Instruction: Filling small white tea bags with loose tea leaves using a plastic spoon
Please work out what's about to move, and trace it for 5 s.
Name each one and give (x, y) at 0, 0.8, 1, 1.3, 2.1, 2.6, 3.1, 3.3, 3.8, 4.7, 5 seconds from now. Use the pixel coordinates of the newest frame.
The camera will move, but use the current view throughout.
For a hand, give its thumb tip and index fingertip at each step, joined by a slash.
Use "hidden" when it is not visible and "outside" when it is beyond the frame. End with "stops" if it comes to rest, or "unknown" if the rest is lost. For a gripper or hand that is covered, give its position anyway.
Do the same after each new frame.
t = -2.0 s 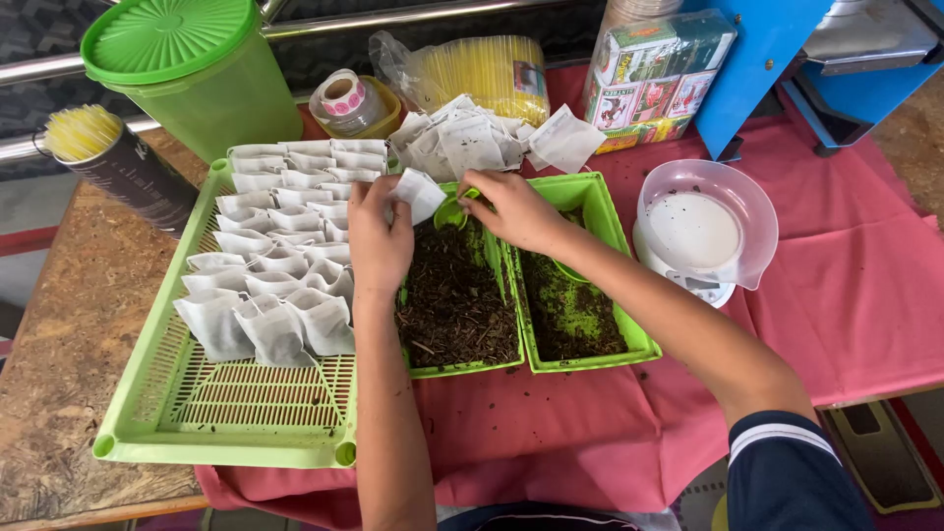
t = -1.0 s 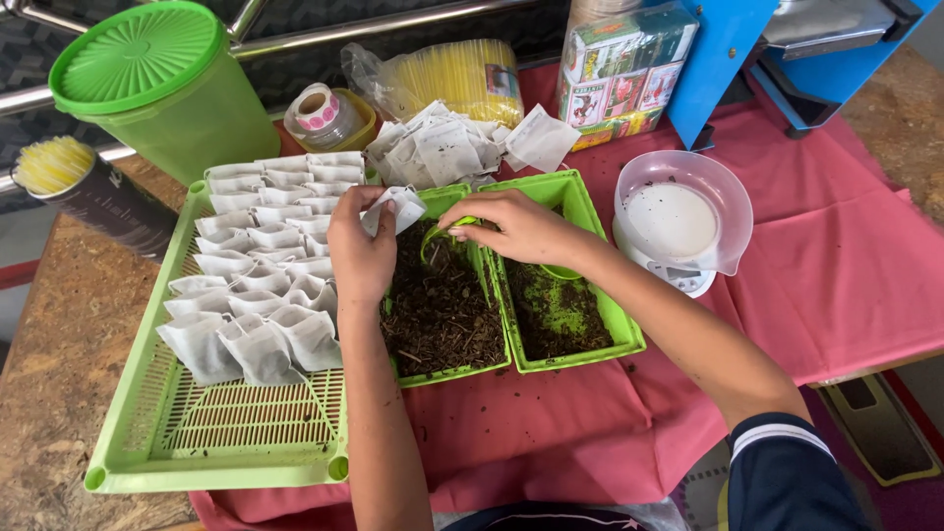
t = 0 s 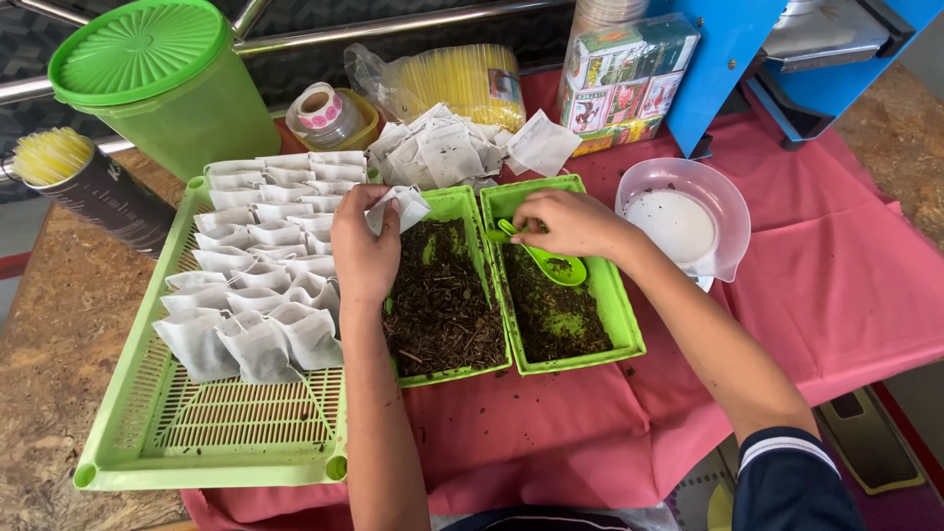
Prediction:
small white tea bag: (400, 208) (402, 212) (403, 213) (401, 210) (453, 251) (455, 251) (460, 252) (454, 255) (449, 269) (412, 233) (410, 232)
green plastic spoon: (528, 243) (442, 234) (440, 250) (442, 250) (511, 221) (500, 211) (506, 191) (503, 198) (477, 219) (453, 228) (454, 263)
left hand: (390, 202)/(388, 194) (383, 211)/(390, 198) (386, 212)/(393, 199) (379, 212)/(389, 196) (446, 231)/(450, 228) (457, 231)/(469, 223) (482, 260)/(479, 208) (476, 255)/(480, 196) (478, 253)/(454, 177) (404, 202)/(399, 178) (404, 199)/(400, 171)
right hand: (518, 235)/(516, 231) (445, 211)/(435, 196) (440, 235)/(421, 220) (439, 231)/(425, 225) (528, 180)/(516, 176) (522, 181)/(519, 181) (518, 181)/(517, 183) (511, 193)/(510, 189) (509, 223)/(506, 211) (457, 225)/(442, 214) (449, 252)/(432, 245)

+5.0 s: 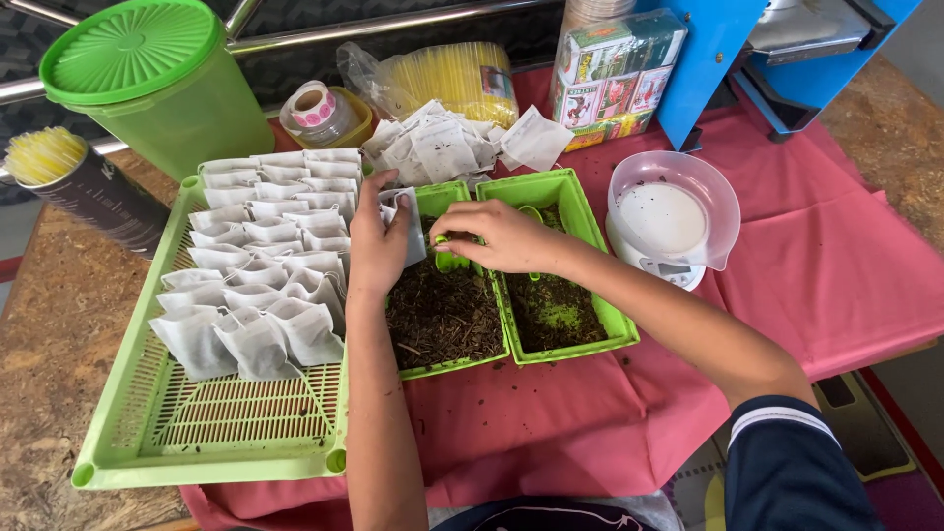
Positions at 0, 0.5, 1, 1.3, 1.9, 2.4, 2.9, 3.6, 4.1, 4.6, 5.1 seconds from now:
green plastic spoon: (448, 255) (447, 245) (469, 226) (531, 201) (526, 234) (527, 237) (527, 235) (530, 236) (530, 228) (523, 209) (518, 203)
green plastic spoon: (533, 230) (533, 230) (533, 230) (533, 230) (533, 230) (533, 230) (533, 230) (527, 244) (530, 238) (520, 220) (519, 211)
right hand: (444, 244)/(427, 237) (449, 222)/(433, 215) (479, 204)/(481, 193) (535, 199)/(547, 188) (523, 276)/(532, 250) (526, 295)/(534, 257) (522, 281)/(531, 254) (549, 270)/(547, 255) (557, 225)/(552, 209) (553, 205)/(553, 192) (540, 185)/(539, 177)

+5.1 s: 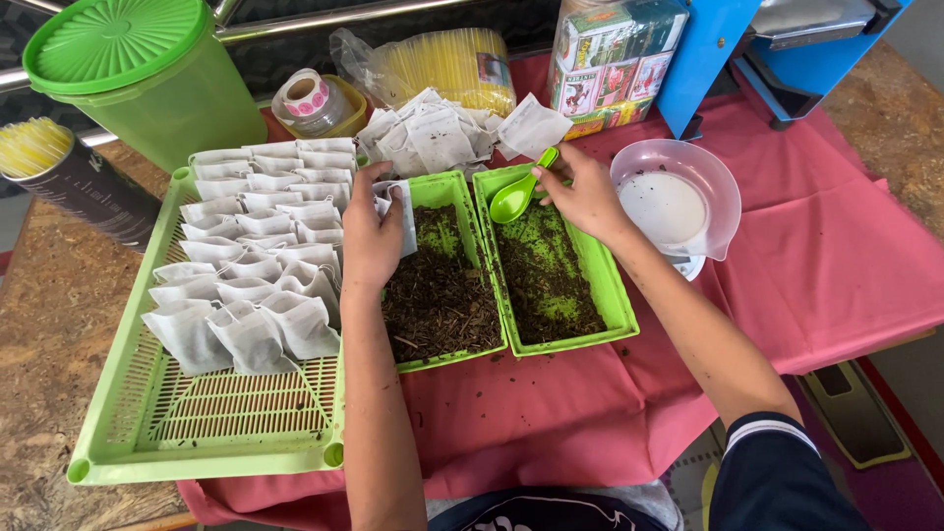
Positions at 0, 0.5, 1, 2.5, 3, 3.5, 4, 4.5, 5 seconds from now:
small white tea bag: (398, 217) (395, 216) (402, 210) (404, 221) (402, 210) (423, 227) (426, 233) (440, 249) (442, 252)
green plastic spoon: (518, 193) (463, 211) (425, 234) (438, 247) (452, 241) (474, 240) (491, 239) (505, 223) (503, 218)
green plastic spoon: (519, 202) hidden hidden hidden (454, 247) (479, 248) (500, 248) (514, 232) (516, 228)
left hand: (392, 192)/(386, 163) (398, 194)/(390, 167) (411, 208)/(398, 161) (395, 186)/(386, 142) (406, 194)/(398, 148) (444, 240)/(433, 178) (438, 251)/(442, 191) (455, 269)/(444, 206) (454, 274)/(453, 226)
right hand: (540, 175)/(539, 167) (482, 194)/(474, 181) (432, 225)/(425, 216) (438, 228)/(435, 228) (461, 213)/(455, 218) (489, 199)/(488, 209) (513, 197)/(509, 207) (533, 183)/(527, 190) (533, 181)/(529, 187)

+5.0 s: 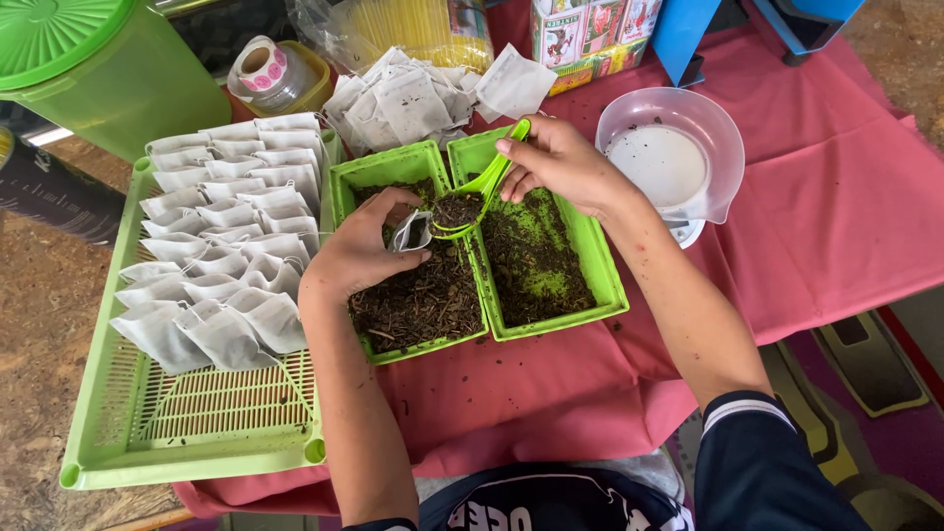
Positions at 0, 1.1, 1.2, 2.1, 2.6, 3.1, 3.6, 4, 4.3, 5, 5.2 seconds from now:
small white tea bag: (411, 232) (412, 226) (405, 228) (416, 223) (415, 220) (410, 214) (396, 215) (391, 207) (395, 208) (399, 223) (399, 221)
green plastic spoon: (475, 190) (465, 186) (458, 194) (455, 186) (456, 181) (455, 178) (423, 169) (419, 163) (426, 160) (406, 161) (402, 161)
green plastic spoon: (481, 204) (470, 196) (463, 205) (460, 196) (462, 191) (462, 187) (432, 179) (428, 172) (435, 170) hidden hidden
left hand: (425, 255)/(422, 203) (428, 239)/(421, 197) (425, 241)/(422, 195) (430, 235)/(420, 209) (435, 235)/(419, 208) (432, 233)/(414, 207) (428, 220)/(402, 187) (423, 219)/(393, 182) (417, 221)/(397, 188) (419, 220)/(393, 178) (416, 218)/(393, 172)
right hand: (504, 147)/(501, 154) (494, 148)/(494, 152) (485, 154)/(485, 160) (482, 148)/(482, 153) (487, 145)/(485, 151) (482, 145)/(483, 148) (426, 140)/(442, 144) (419, 131)/(442, 142) (431, 119)/(451, 129) (410, 130)/(427, 122) (408, 130)/(422, 121)

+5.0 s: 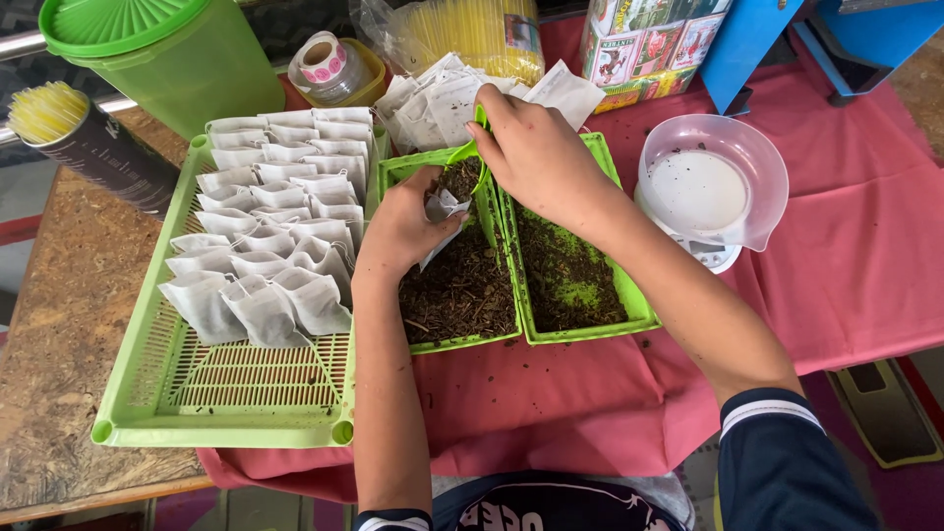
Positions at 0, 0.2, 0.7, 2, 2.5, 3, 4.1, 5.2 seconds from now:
small white tea bag: (444, 220) (444, 218) (443, 207) (441, 210) (442, 212) (441, 211) (391, 163) (391, 163)
green plastic spoon: (466, 159) (464, 159) (455, 157) (483, 157) (463, 167) (466, 161) (450, 218) (456, 203)
left hand: (464, 219)/(443, 176) (462, 216)/(444, 170) (459, 209)/(439, 160) (455, 214)/(440, 163) (452, 210)/(434, 147) (453, 208)/(429, 137) (403, 163)/(369, 121) (400, 167)/(372, 121)
right hand: (475, 130)/(491, 125) (473, 130)/(487, 123) (468, 140)/(482, 136) (518, 117)/(523, 115) (487, 157)/(481, 144) (501, 150)/(495, 136) (469, 227)/(448, 217) (463, 174)/(464, 172)

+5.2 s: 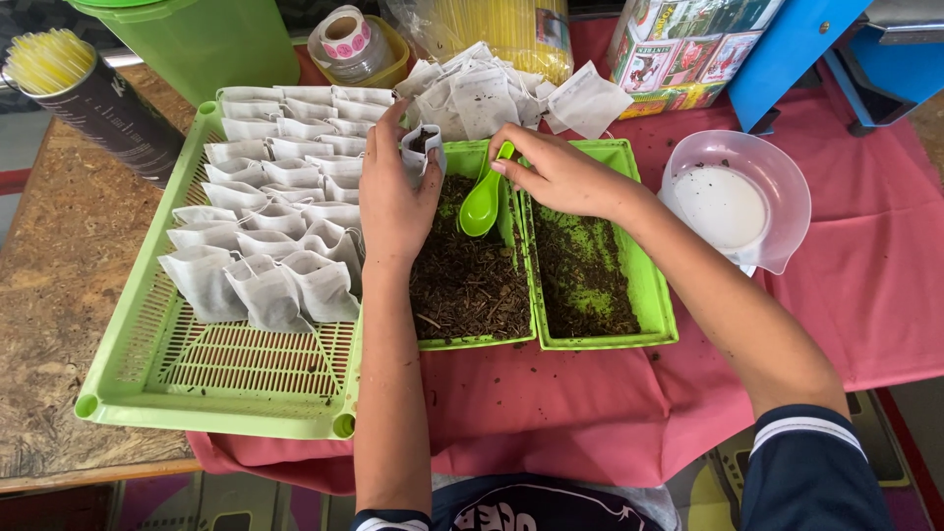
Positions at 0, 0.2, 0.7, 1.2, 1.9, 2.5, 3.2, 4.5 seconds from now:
green plastic spoon: (484, 198) (477, 196) (478, 197) (478, 219) (486, 216) (478, 219) (483, 225) (476, 233)
right hand: (494, 168)/(495, 166) (498, 164)/(489, 154) (484, 158)/(483, 152) (484, 196)/(475, 185) (497, 188)/(490, 182) (474, 188)/(474, 185) (482, 193)/(484, 194) (472, 211)/(472, 198)

